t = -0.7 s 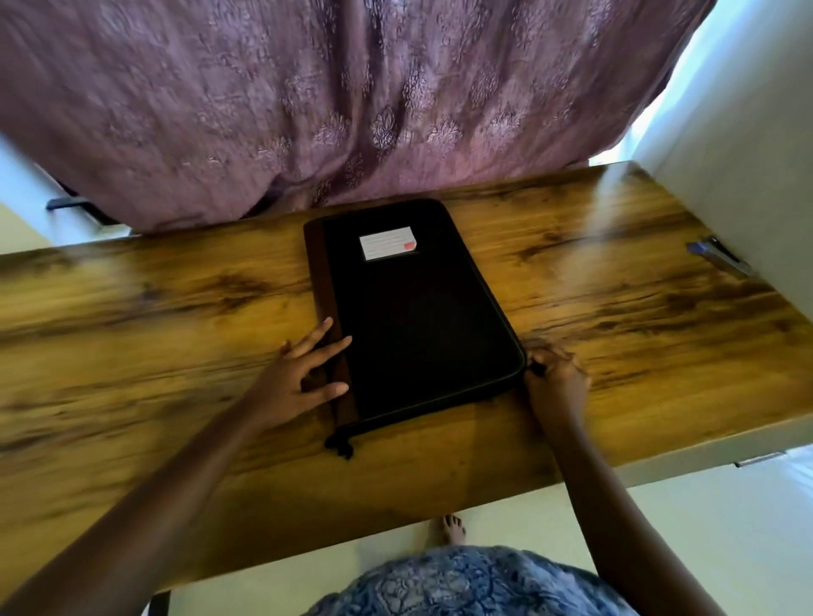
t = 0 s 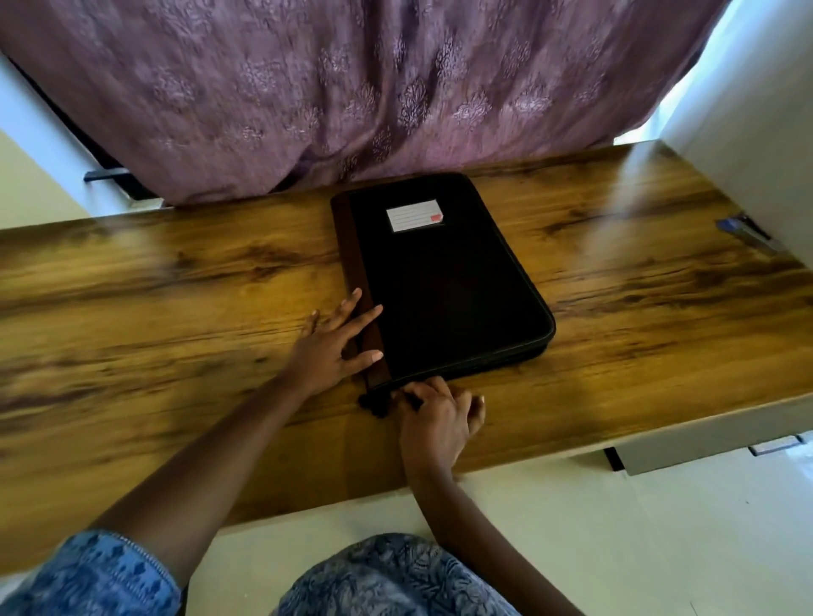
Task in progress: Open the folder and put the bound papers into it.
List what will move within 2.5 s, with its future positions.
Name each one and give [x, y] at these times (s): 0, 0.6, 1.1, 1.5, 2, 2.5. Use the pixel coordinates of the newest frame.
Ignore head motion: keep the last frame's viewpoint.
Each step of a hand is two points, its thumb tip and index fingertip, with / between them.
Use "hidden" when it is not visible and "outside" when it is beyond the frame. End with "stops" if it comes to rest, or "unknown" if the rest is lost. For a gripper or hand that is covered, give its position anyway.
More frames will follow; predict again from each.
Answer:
black zip folder with brown spine and white label: [438, 285] [439, 276] [433, 279] [354, 292] [146, 343] [67, 356]
left hand: [379, 353]/[378, 304] [389, 336]/[375, 303] [395, 321]/[362, 292] [312, 340]/[275, 312] [117, 384]/[38, 374] [22, 401]/outside
right hand: [404, 387]/[404, 377] [509, 306]/[504, 291] [485, 286]/[504, 251] [397, 304]/[424, 265] [173, 410]/[213, 313] [90, 426]/[140, 327]

